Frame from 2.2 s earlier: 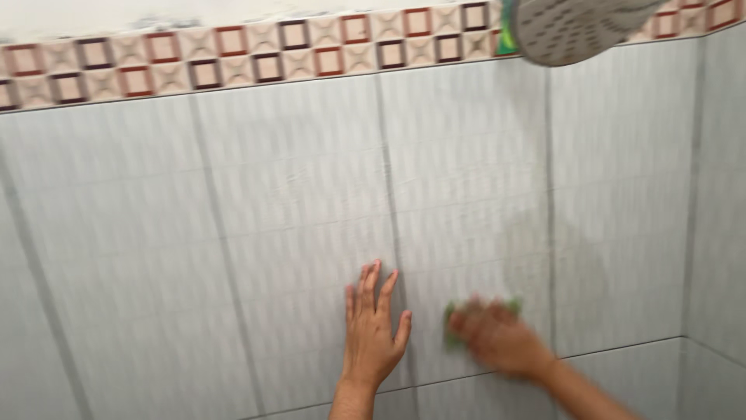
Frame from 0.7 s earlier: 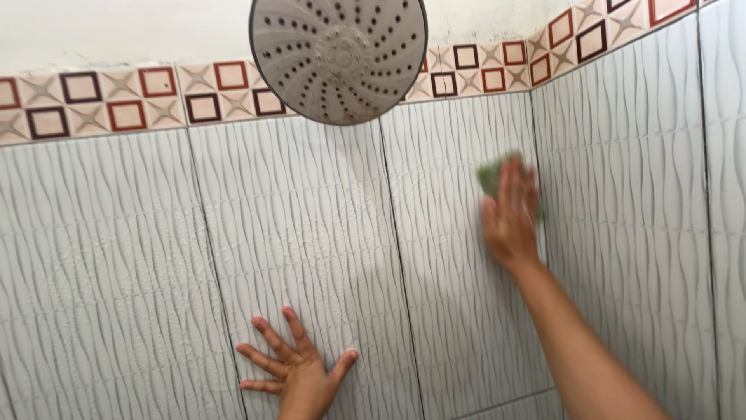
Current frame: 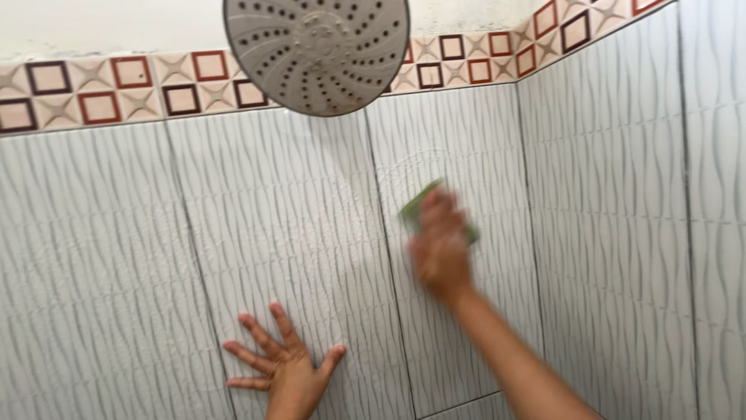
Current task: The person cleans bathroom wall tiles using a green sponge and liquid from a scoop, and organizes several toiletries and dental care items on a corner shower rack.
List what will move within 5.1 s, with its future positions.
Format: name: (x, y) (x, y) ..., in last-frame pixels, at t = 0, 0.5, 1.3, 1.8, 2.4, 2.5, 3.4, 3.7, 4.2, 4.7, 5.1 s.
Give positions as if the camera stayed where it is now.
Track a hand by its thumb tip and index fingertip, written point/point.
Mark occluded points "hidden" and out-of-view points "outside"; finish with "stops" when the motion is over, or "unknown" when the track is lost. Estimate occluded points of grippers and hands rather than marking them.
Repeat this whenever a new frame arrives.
green sponge: (437, 217) (465, 216) (264, 166) (365, 243) outside (206, 255) (276, 224) outside (306, 296) (452, 199) (422, 362)
left hand: (343, 346)/(271, 303) (332, 360)/(288, 313) (191, 412)/(129, 355) outside/(127, 364) outside outside outside/(47, 381) outside/(63, 382) outside/(178, 376) outside/(213, 360) outside/(303, 341)
right hand: (420, 243)/(441, 207) (454, 235)/(457, 202) (265, 197)/(262, 155) (346, 260)/(349, 224) outside (194, 284)/(178, 251) (268, 252)/(270, 214) outside (303, 325)/(304, 292) (441, 225)/(446, 190) (421, 371)/(410, 345)

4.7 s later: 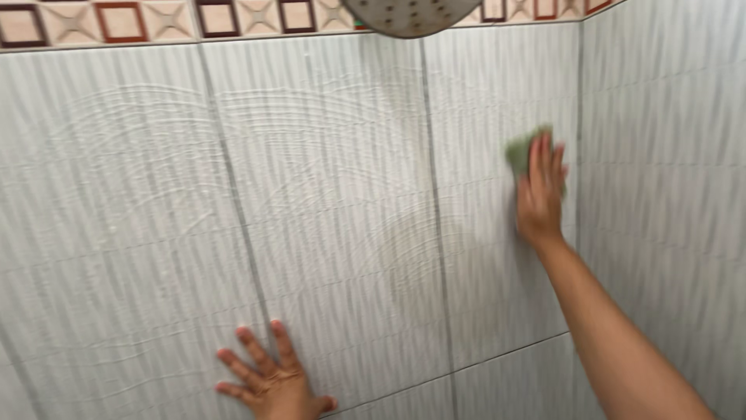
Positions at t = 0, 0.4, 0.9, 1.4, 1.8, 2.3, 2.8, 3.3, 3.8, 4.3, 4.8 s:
green sponge: (535, 161) (489, 325) (531, 112) (543, 276) (507, 304) (452, 293) (434, 295) (402, 355) (424, 399) (346, 411) (296, 353)
left hand: (334, 402)/(272, 325) (399, 384)/(359, 305) (365, 332)/(384, 301) (436, 377)/(416, 302) (417, 377)/(400, 336) (397, 393)/(379, 358) (402, 379)/(386, 346) (382, 382)/(368, 358) outside/(324, 379) outside/(273, 413) outside
right hand: (519, 189)/(530, 152) (485, 333)/(478, 308) (519, 134)/(533, 97) (527, 294)/(541, 267) (503, 322)/(509, 299) (459, 314)/(460, 298) (440, 312)/(443, 285) (396, 367)/(402, 344) (424, 405)/(408, 389) outside/(333, 407) (296, 370)/(286, 347)

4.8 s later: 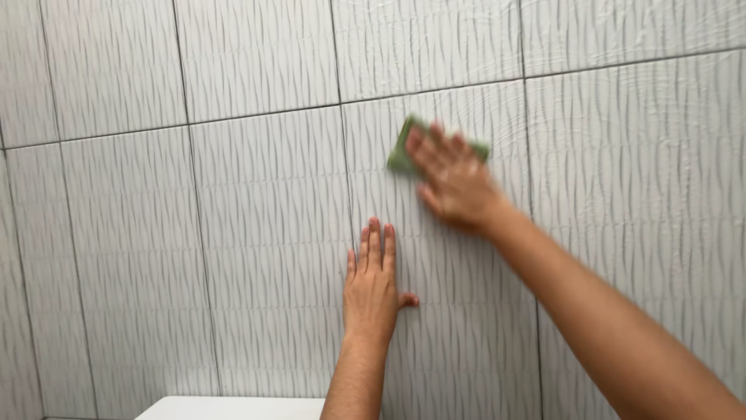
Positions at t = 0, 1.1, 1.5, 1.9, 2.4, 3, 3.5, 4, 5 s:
green sponge: (434, 149) (516, 133) (455, 334) (540, 270) (723, 244) outside outside outside (678, 170)
left hand: (420, 307)/(381, 223) (375, 252)/(364, 218) (427, 276)/(419, 235) (495, 343)/(466, 239) (526, 349)/(498, 238) (534, 354)/(514, 244) (543, 354)/(519, 249) (540, 350)/(515, 245) (525, 341)/(499, 238)
right hand: (428, 180)/(424, 132) (494, 159)/(497, 107) (452, 357)/(427, 324) (540, 297)/(542, 252) (658, 263)/(711, 223) (721, 307)/outside outside outside (653, 195)/(693, 148)

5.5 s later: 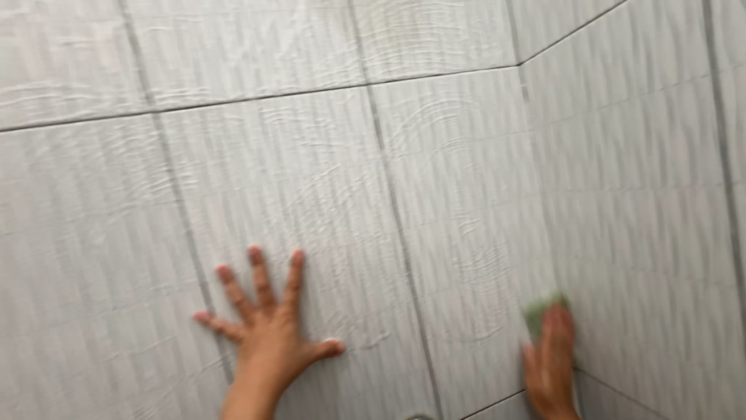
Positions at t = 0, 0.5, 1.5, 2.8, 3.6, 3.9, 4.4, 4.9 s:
green sponge: (548, 325) (350, 324) (361, 213) (274, 259) (337, 395) (393, 329) (370, 296) (429, 357)
left hand: (344, 350)/(300, 247) (283, 400)/(207, 309) outside/(130, 344) outside outside/(221, 379) outside/(251, 364) outside/(290, 354) outside/(290, 364)
right hand: (522, 327)/(549, 293) (352, 356)/(345, 306) (334, 266)/(335, 215) (267, 306)/(256, 267) outside/(335, 388) (346, 355)/(398, 322) (354, 340)/(376, 286) (442, 370)/(419, 347)

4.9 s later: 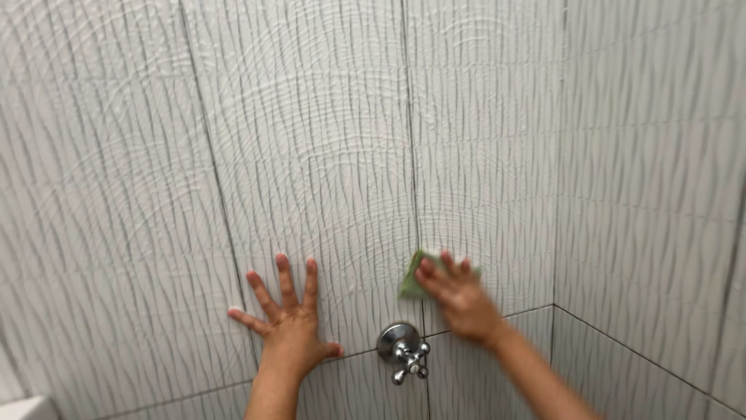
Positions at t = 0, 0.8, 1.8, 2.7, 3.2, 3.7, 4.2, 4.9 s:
green sponge: (436, 275) (450, 358) (452, 356) (442, 316) (434, 307) (421, 360) (381, 352) (379, 354)
left hand: (344, 355)/(309, 263) (414, 380)/(406, 361) (426, 385)/(414, 380) (357, 359)/(333, 292) stops
right hand: (446, 288)/(429, 265) (445, 360)/(443, 346) (438, 335)/(437, 345) (439, 331)/(421, 312) (439, 335)/(420, 312) (407, 377)/(414, 343) (369, 379)/(381, 343) (368, 386)/(382, 348)

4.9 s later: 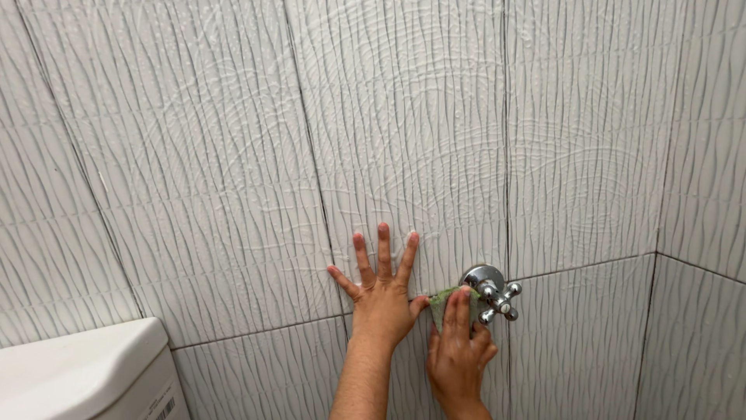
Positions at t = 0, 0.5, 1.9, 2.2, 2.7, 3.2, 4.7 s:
green sponge: (452, 308) (522, 256) (520, 324) (539, 320) (522, 330) (524, 338) (610, 220)
left hand: (430, 302)/(412, 237) (433, 309)/(417, 243) (511, 301)/(506, 291) (507, 302)/(507, 292) (496, 293)/(486, 276) (414, 335)/(396, 264) (401, 327)/(373, 265)
right hand: (439, 338)/(456, 302) (534, 287)/(519, 277) (525, 312)/(520, 303) (548, 311)/(535, 301) (539, 323)/(524, 317) (522, 347)/(540, 314) (583, 252)/(614, 219)

